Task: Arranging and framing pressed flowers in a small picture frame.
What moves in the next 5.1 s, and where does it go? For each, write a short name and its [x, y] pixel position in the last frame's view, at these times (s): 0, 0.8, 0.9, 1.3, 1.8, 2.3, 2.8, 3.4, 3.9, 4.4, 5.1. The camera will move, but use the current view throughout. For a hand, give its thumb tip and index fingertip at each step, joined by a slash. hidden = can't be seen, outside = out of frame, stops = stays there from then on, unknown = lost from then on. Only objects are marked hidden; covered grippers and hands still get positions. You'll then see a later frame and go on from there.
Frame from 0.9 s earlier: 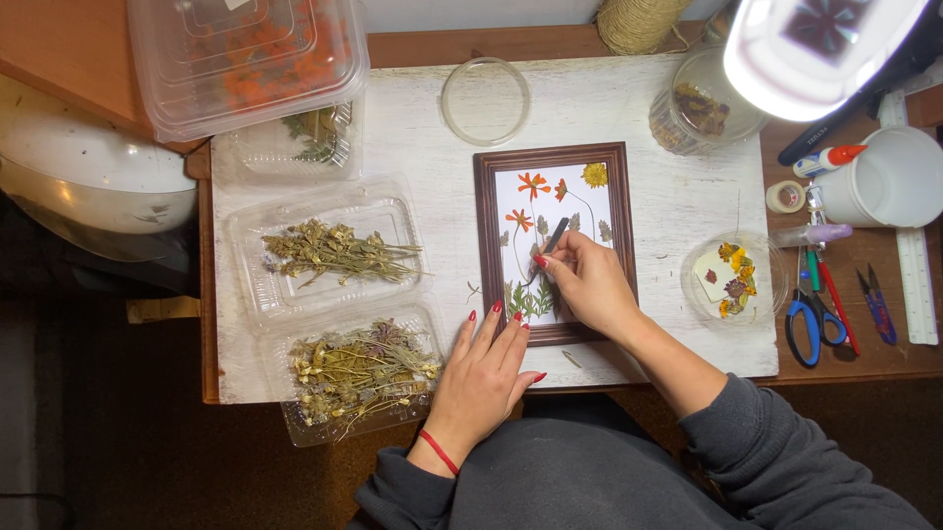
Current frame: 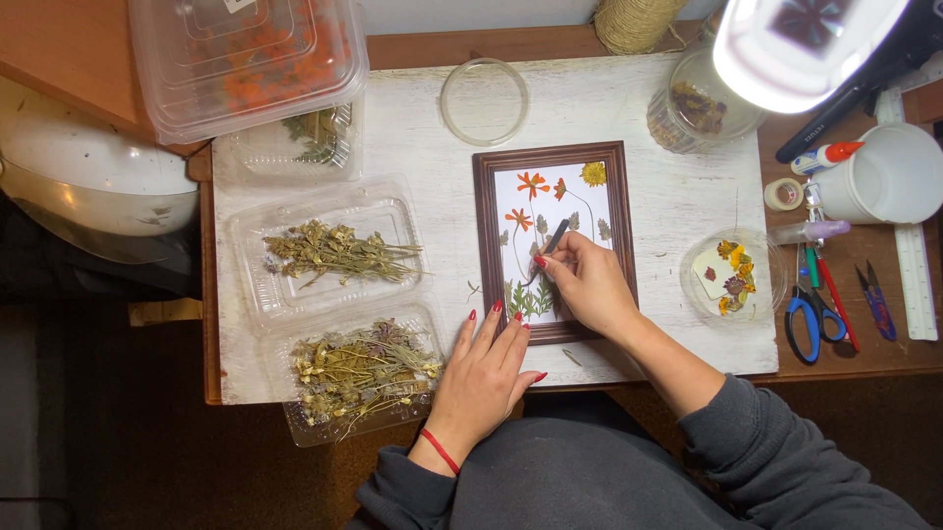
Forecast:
dark metal tweezers: [548, 249] [556, 210] [549, 205] [533, 202] [529, 205] [531, 205] [528, 206] [560, 214] [554, 232] [542, 232] [561, 231]
green pressed fern-like sprig: [519, 299] [521, 265] stops
left hand: [541, 375]/[522, 325] [544, 371]/[520, 323] [548, 368]/[519, 315] [558, 359]/[525, 297] [561, 362]/[526, 290] [559, 360]/[528, 290] stops
right hand: [543, 260]/[549, 260] [551, 218]/[554, 221] [547, 214]/[553, 217] [534, 212]/[538, 209] [530, 216]/[533, 213] [533, 217]/[535, 215] [530, 217]/[535, 214] [556, 228]/[562, 224] [552, 242]/[562, 237] [541, 243]/[551, 238] [560, 242]/[570, 237]

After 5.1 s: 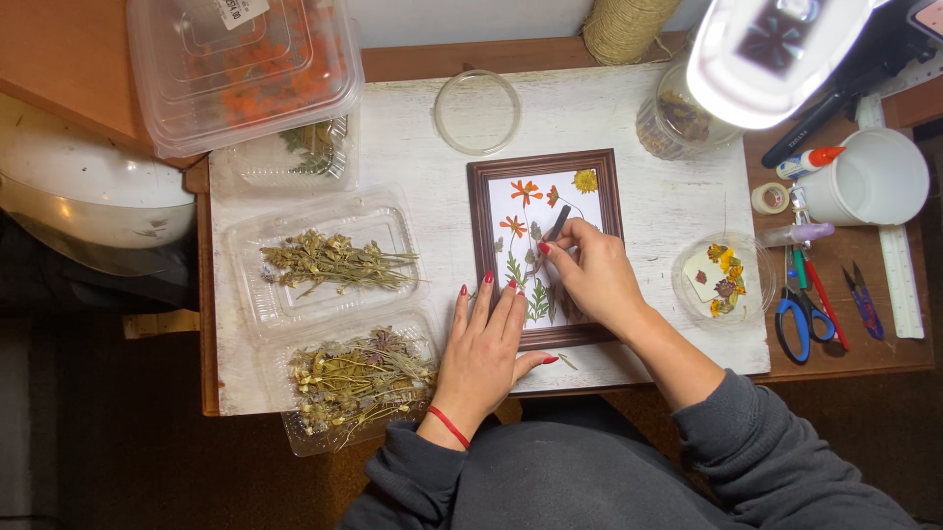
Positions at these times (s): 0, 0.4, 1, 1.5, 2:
dark metal tweezers: [550, 237] [551, 232] [564, 235] [543, 243] [531, 245]
left hand: [548, 358]/[517, 294] [549, 358]/[519, 296] [536, 360]/[497, 294] [536, 364]/[505, 305] [532, 357]/[503, 300]
right hand: [549, 248]/[558, 243] [549, 241]/[559, 239] [560, 242]/[567, 244] [539, 255]/[550, 255] [529, 255]/[537, 251]

